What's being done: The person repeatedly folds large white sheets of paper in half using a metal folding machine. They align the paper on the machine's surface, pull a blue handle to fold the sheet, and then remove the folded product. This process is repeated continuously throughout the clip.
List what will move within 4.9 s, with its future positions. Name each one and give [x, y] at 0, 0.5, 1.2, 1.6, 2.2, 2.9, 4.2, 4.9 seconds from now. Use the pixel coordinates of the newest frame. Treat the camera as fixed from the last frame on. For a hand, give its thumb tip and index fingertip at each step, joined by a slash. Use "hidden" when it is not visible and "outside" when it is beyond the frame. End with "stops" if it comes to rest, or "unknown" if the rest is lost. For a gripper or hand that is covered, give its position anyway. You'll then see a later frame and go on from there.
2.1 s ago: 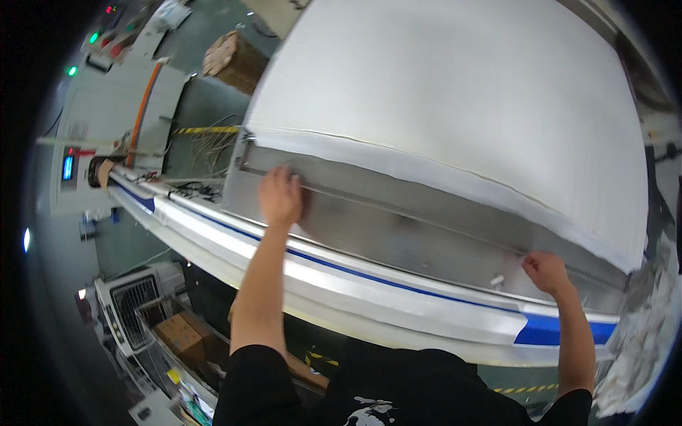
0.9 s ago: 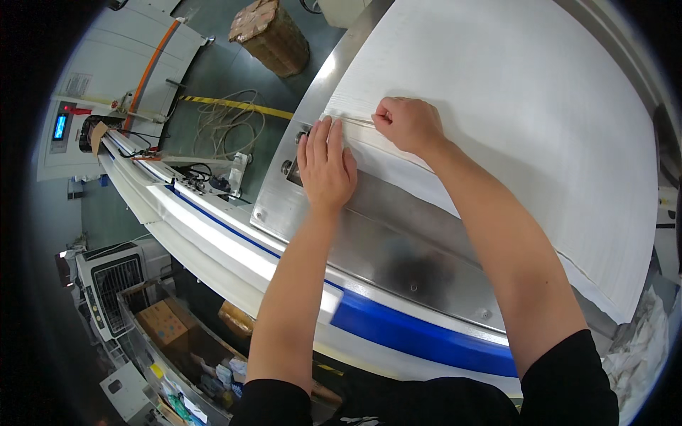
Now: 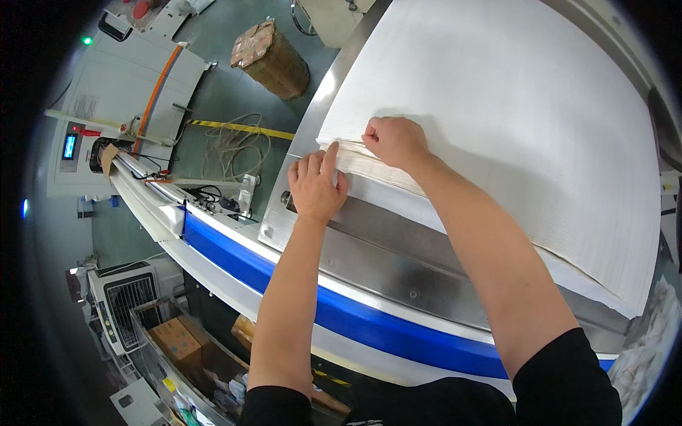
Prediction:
bundle of long white paper sheets: [432, 192] [432, 193] [461, 217] [496, 238] [539, 274] [542, 290] [468, 352] [362, 329]
left hand: [338, 173]/[334, 148] [339, 173]/[336, 152] [330, 191]/[329, 175] [316, 186]/[325, 160] [277, 152]/[275, 153] [241, 178]/[251, 172] [258, 245]/[259, 233] [362, 210]/[354, 193]
right hand: [370, 138]/[373, 139] [371, 138]/[374, 140] [384, 176]/[390, 173] [576, 264]/[574, 273] [627, 315]/[628, 312] [641, 349]/[642, 340] [580, 378]/[582, 368] [550, 293]/[550, 290]

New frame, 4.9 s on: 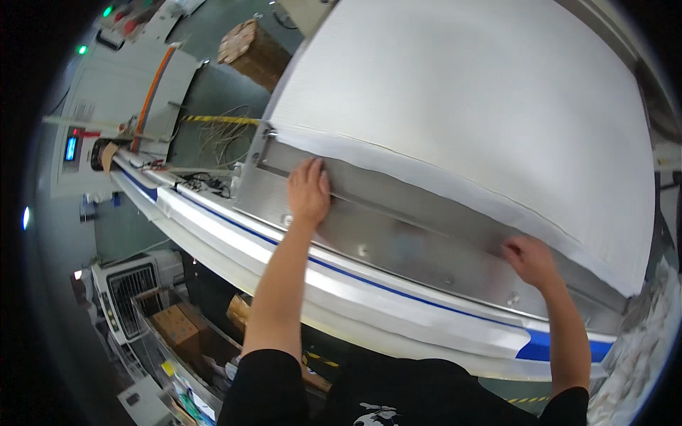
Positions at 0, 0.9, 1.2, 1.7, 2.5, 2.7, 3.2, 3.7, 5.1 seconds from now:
bundle of long white paper sheets: hidden [408, 151] [405, 153] [426, 181] [500, 239] [491, 238] [504, 222] [446, 326] [465, 324]
left hand: [323, 175]/[317, 161] [310, 153]/[301, 134] [300, 134]/[295, 114] [289, 153]/[290, 140] [264, 131]/[266, 129] [254, 131]/[254, 132] [249, 124]/[258, 118] [230, 239]/[235, 235] [270, 213]/[270, 206]
right hand: [510, 252]/[510, 250] [326, 107]/[334, 105] [326, 107]/[331, 107] [338, 140]/[345, 135] [623, 278]/[621, 284] [624, 291]/[624, 289] [641, 312]/[641, 304] [608, 364]/[607, 362] [601, 358]/[601, 358]

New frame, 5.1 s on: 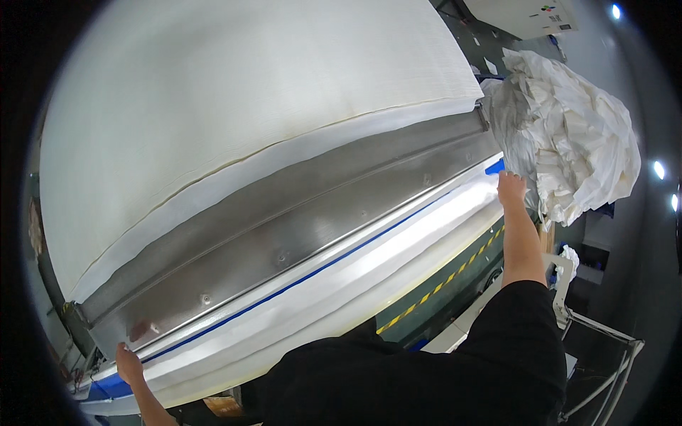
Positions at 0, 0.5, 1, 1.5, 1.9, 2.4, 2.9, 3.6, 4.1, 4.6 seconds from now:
bundle of long white paper sheets: [325, 275] [209, 348] [209, 348] [209, 348] [209, 348] [209, 348] [209, 348] [209, 348] hidden hidden
bundle of long white paper sheets: hidden hidden hidden [145, 207] [145, 213] [154, 221] [151, 218] [167, 219] [225, 198] [278, 185]
left hand: [124, 350]/[122, 344] [113, 319]/[103, 315] [114, 296]/[104, 289] [115, 294]/[103, 288] [85, 290]/[71, 284] [89, 297]/[79, 292] [84, 290]/[73, 283] [89, 303]/[82, 297] [86, 303]/[82, 290] [74, 306]/[75, 308]
right hand: [503, 181]/[503, 180] [445, 175]/[448, 173] [118, 254]/[120, 249] [73, 262]/[75, 257] [72, 258]/[75, 253] [73, 258]/[74, 256] [72, 259]/[75, 255] [78, 273]/[79, 264] [334, 117]/[348, 127] [462, 108]/[463, 103]

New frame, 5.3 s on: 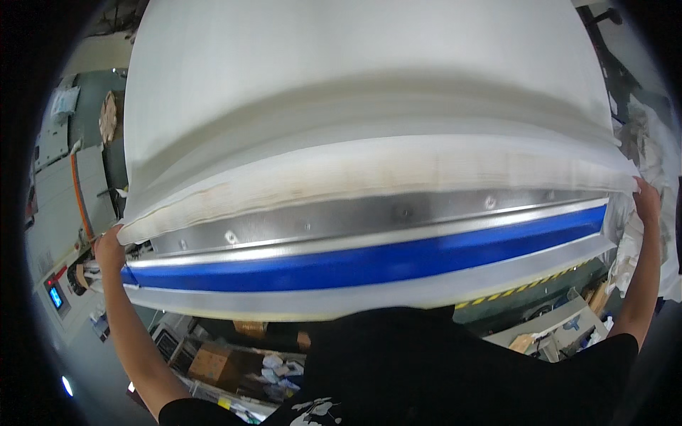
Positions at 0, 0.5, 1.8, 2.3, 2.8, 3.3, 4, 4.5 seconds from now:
bundle of long white paper sheets: [378, 168] [380, 269] [117, 288] [117, 288] [117, 288] [117, 288] [117, 288] hidden
bundle of long white paper sheets: hidden hidden hidden hidden [193, 151] [193, 152] [278, 143] [413, 128]
left hand: [120, 239]/[123, 229] [177, 291]/[178, 289] [166, 248]/[163, 241] [180, 206]/[172, 199] [187, 203]/[175, 196] [162, 192]/[143, 183] [151, 208]/[147, 187] [140, 196]/[141, 191]
right hand: [636, 191]/[634, 178] [600, 243]/[601, 243] [582, 222]/[584, 215] [359, 156]/[365, 151] [146, 161]/[151, 156] [148, 153]/[152, 150] [369, 109]/[384, 112] [588, 126]/[590, 130]

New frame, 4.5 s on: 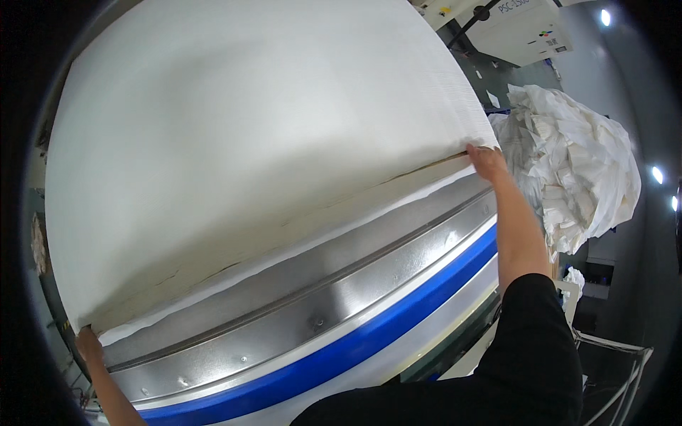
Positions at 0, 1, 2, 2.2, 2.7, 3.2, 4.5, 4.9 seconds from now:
bundle of long white paper sheets: [304, 232] [303, 312] [279, 378] [328, 355] [350, 326] [361, 339] [234, 407] [234, 407]
left hand: [88, 332]/[88, 326] [101, 405]/[101, 397] [133, 412]/[127, 408] [131, 412]/[123, 402] [131, 389]/[129, 381] [142, 370]/[138, 363] [159, 341]/[156, 330] [136, 341]/[124, 336]
right hand: [470, 152]/[473, 153] [542, 194]/[535, 186] [525, 240]/[524, 239] [519, 244]/[519, 238] [514, 241]/[515, 235] [515, 254]/[513, 249] [420, 319]/[424, 306] [327, 321]/[333, 310]

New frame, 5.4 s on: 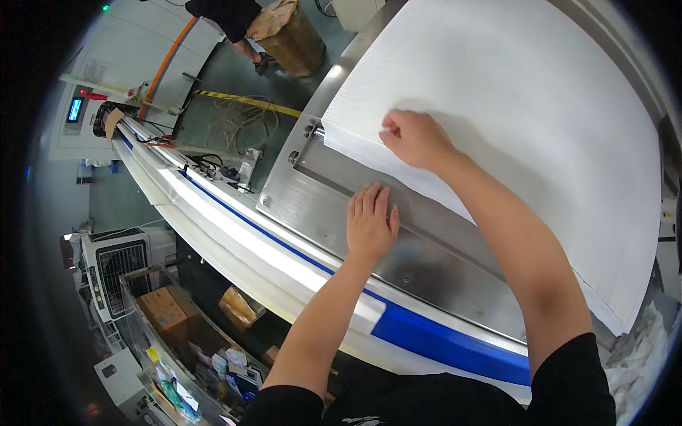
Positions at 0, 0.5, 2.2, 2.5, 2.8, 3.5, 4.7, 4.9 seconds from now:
bundle of long white paper sheets: [448, 179] [437, 170] [546, 272] [551, 262] [548, 276] [458, 348] [497, 347] [496, 347]
left hand: [393, 208]/[386, 189] [390, 204]/[383, 183] [278, 121]/[276, 124] [280, 119]/[291, 113] [248, 135]/[262, 128] [248, 253]/[245, 249] [283, 224]/[284, 219] [290, 222]/[289, 217]
right hand: [387, 134]/[392, 131] [374, 115]/[380, 114] [617, 325]/[618, 322] [622, 333]/[624, 326] [627, 362]/[629, 353] [578, 397]/[578, 398] [571, 380]/[574, 378] [569, 376]/[578, 370]

